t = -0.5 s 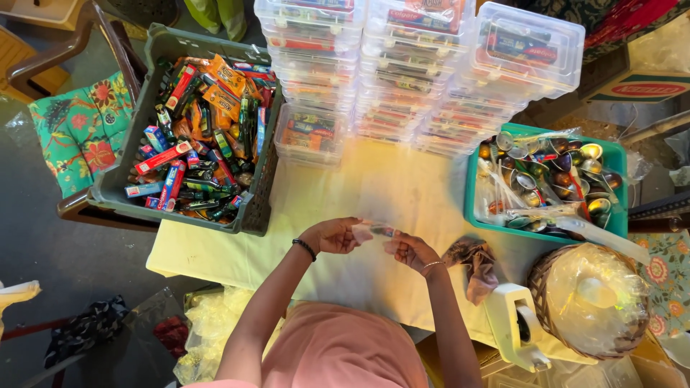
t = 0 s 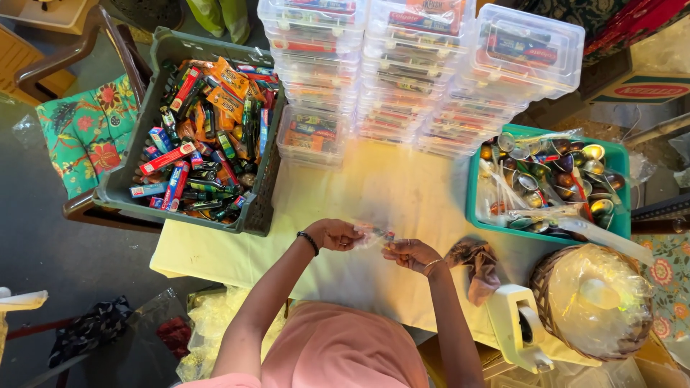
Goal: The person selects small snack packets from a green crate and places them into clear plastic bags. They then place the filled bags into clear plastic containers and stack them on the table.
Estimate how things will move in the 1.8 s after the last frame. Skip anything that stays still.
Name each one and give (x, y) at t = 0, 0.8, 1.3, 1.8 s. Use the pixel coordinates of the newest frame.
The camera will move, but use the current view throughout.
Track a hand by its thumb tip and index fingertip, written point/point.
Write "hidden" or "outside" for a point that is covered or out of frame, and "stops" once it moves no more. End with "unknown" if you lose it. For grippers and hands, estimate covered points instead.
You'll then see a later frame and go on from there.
clear plastic bag of snack packets: (374, 236) (376, 223) (371, 221) (375, 235)
left hand: (361, 232)/(360, 233) (358, 225)/(359, 207) (373, 236)/(373, 236) (369, 246)/(365, 247)
right hand: (393, 244)/(388, 245) (390, 244)/(385, 237) (381, 245)/(383, 238) (385, 280)/(374, 265)

